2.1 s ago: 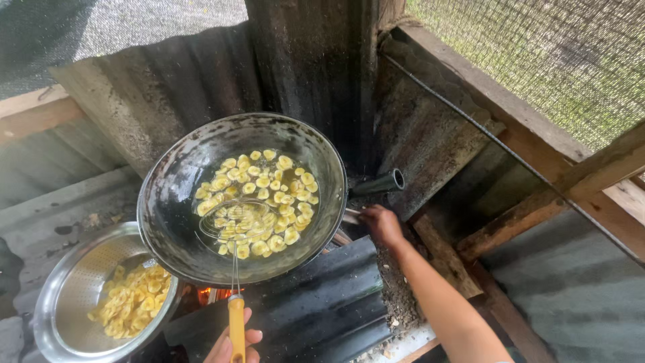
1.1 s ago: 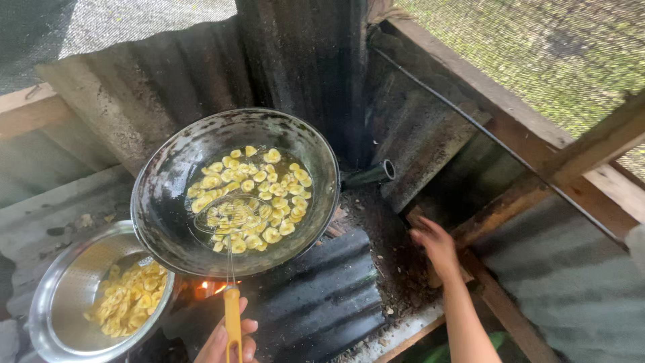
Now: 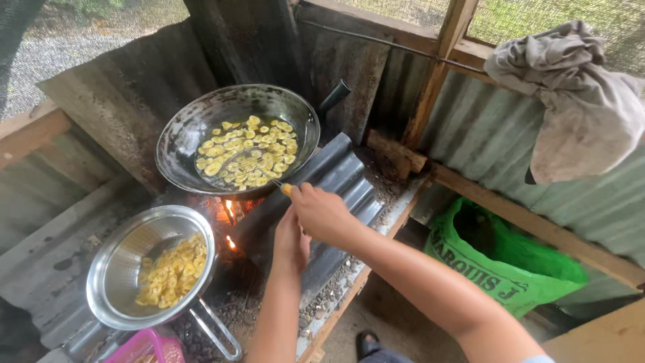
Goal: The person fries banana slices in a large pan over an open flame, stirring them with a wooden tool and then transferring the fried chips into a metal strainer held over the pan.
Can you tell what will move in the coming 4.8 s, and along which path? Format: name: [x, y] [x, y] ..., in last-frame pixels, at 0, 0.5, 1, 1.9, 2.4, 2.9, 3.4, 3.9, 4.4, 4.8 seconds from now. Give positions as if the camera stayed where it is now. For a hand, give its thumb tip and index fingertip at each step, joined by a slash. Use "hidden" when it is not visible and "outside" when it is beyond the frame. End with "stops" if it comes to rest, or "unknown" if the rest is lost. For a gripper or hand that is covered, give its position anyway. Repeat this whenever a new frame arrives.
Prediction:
wire skimmer with yellow wooden handle: [274, 180] [253, 185] [274, 163] [293, 150] [297, 197] [345, 161] [350, 154] [315, 193] [305, 174] [304, 162]
left hand: [296, 204]/[306, 197] [282, 233]/[296, 223] [301, 240]/[315, 233] [301, 255]/[324, 255] [320, 263]/[344, 268] [336, 230]/[355, 224] [359, 203]/[371, 197] [335, 221]/[352, 205] [320, 235]/[339, 219] [306, 237]/[325, 222]
right hand: [302, 221]/[295, 195] [292, 212]/[281, 189] [294, 185]/[290, 170] [320, 169]/[309, 163] [335, 229]/[328, 208] [364, 177]/[361, 164] [366, 171]/[362, 158] [331, 210]/[327, 195] [333, 200]/[320, 176] [328, 177]/[313, 166]

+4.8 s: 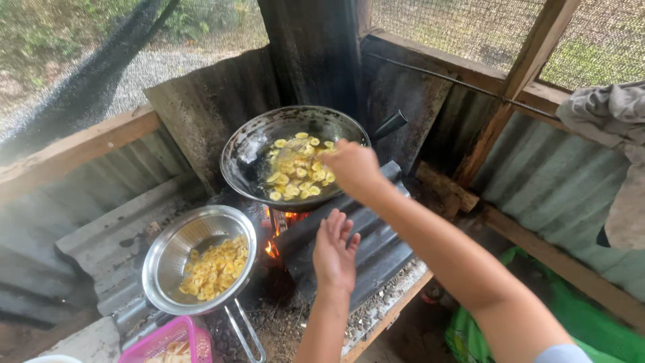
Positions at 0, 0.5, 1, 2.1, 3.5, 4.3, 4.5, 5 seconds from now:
wire skimmer with yellow wooden handle: [313, 155] [334, 173] [327, 173] [342, 150] [298, 148] [324, 168] [325, 183] [347, 158]
left hand: [323, 221]/[337, 209] [347, 222]/[359, 213] [341, 222]/[357, 211] [340, 223]/[358, 214] [328, 226]/[346, 216] [349, 233]/[369, 225] [346, 234]/[366, 225] [340, 239]/[359, 230]
right hand: [336, 166]/[321, 158] [357, 179]/[344, 169] [359, 189]/[348, 178] [358, 154]/[355, 154] [325, 171]/[310, 155] [356, 182]/[334, 166] [364, 207]/[345, 188] [365, 161]/[362, 152]

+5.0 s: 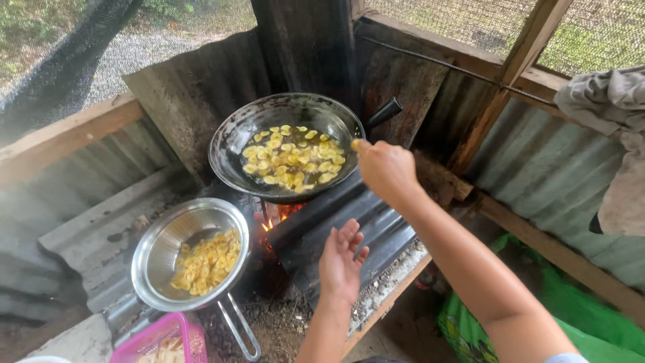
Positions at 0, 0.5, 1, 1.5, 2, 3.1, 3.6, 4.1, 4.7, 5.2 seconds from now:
wire skimmer with yellow wooden handle: [342, 150] [337, 151] [309, 165] [307, 150] [313, 140] [334, 161] [339, 152] [337, 135] [322, 177] [313, 160]
right hand: [359, 154]/[356, 144] [358, 152]/[356, 155] [322, 178]/[315, 164] [339, 173]/[320, 153] [336, 141]/[326, 139] [369, 178]/[357, 165] [362, 166]/[358, 153] [351, 145]/[354, 147] [347, 197]/[343, 179] [335, 178]/[332, 169]

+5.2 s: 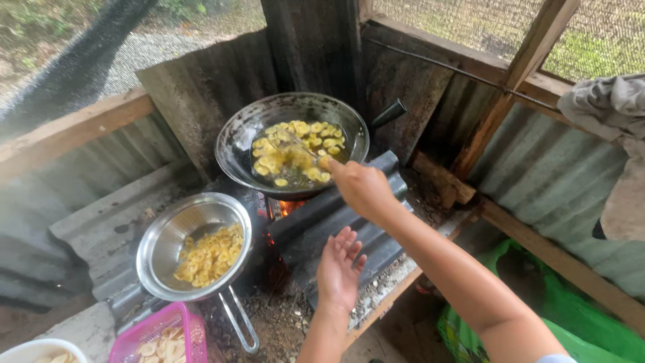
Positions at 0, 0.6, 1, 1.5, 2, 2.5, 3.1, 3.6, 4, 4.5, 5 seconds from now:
wire skimmer with yellow wooden handle: [313, 156] [301, 138] [309, 158] [328, 147] [343, 133] [336, 159] [300, 184] [294, 163] [288, 138] [331, 134] [336, 126]
left hand: [331, 240]/[348, 231] [311, 244]/[328, 232] [338, 242]/[356, 232] [336, 240]/[353, 230] [340, 240]/[357, 231] [341, 240]/[358, 232] [332, 242]/[350, 232] [329, 247]/[347, 237] [322, 251]/[340, 241] [339, 243]/[357, 235] [328, 242]/[345, 234]
right hand: [334, 174]/[332, 166] [329, 139]/[310, 134] [335, 164]/[312, 149] [354, 159]/[346, 145] [364, 151]/[364, 140] [368, 174]/[360, 170] [325, 212]/[317, 193] [310, 176]/[303, 164] [307, 149]/[289, 137] [345, 146]/[343, 133] [349, 140]/[344, 131]

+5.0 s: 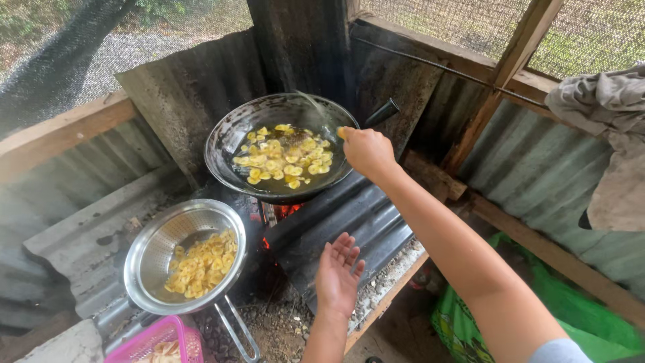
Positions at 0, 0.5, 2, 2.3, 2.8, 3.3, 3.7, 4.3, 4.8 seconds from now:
wire skimmer with yellow wooden handle: [334, 128] [318, 166] [354, 154] [324, 159] [289, 162] [293, 139] [326, 134] [332, 145] [303, 165]
left hand: [329, 246]/[346, 237] [334, 246]/[352, 237] [337, 248]/[355, 239] [335, 249]/[353, 242] [325, 246]/[343, 237] [317, 256]/[334, 247] [325, 253]/[342, 245] [338, 252]/[355, 246] [337, 255]/[354, 248]
right hand: [347, 141]/[342, 132] [336, 180]/[332, 173] [381, 153]/[375, 151] [345, 165]/[343, 165] [304, 171]/[304, 169] [311, 147]/[297, 144] [335, 134]/[331, 131] [345, 146]/[344, 145] [317, 174]/[323, 176]

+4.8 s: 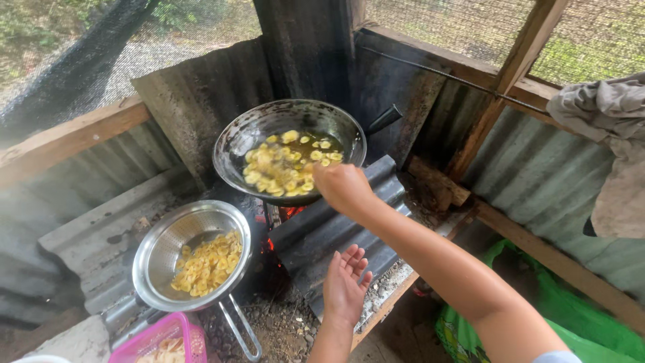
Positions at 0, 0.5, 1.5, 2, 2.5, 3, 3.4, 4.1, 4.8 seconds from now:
wire skimmer with yellow wooden handle: [303, 166] [306, 148] [335, 168] [327, 158] [340, 146] [317, 143] [307, 169] [294, 130] [328, 153]
left hand: [337, 256]/[354, 249] [325, 256]/[342, 249] [353, 250]/[371, 246] [339, 255]/[356, 250] [339, 253]/[356, 249] [338, 254]/[355, 250] [340, 254]/[357, 251] [329, 254]/[347, 252] [332, 251]/[350, 252]
right hand: [317, 176]/[323, 177] [321, 157]/[320, 154] [356, 169]/[351, 165] [349, 158]/[339, 153] [360, 142]/[359, 143] [347, 148]/[346, 145] [326, 188]/[315, 172] [316, 152]/[304, 138] [355, 161]/[357, 154]

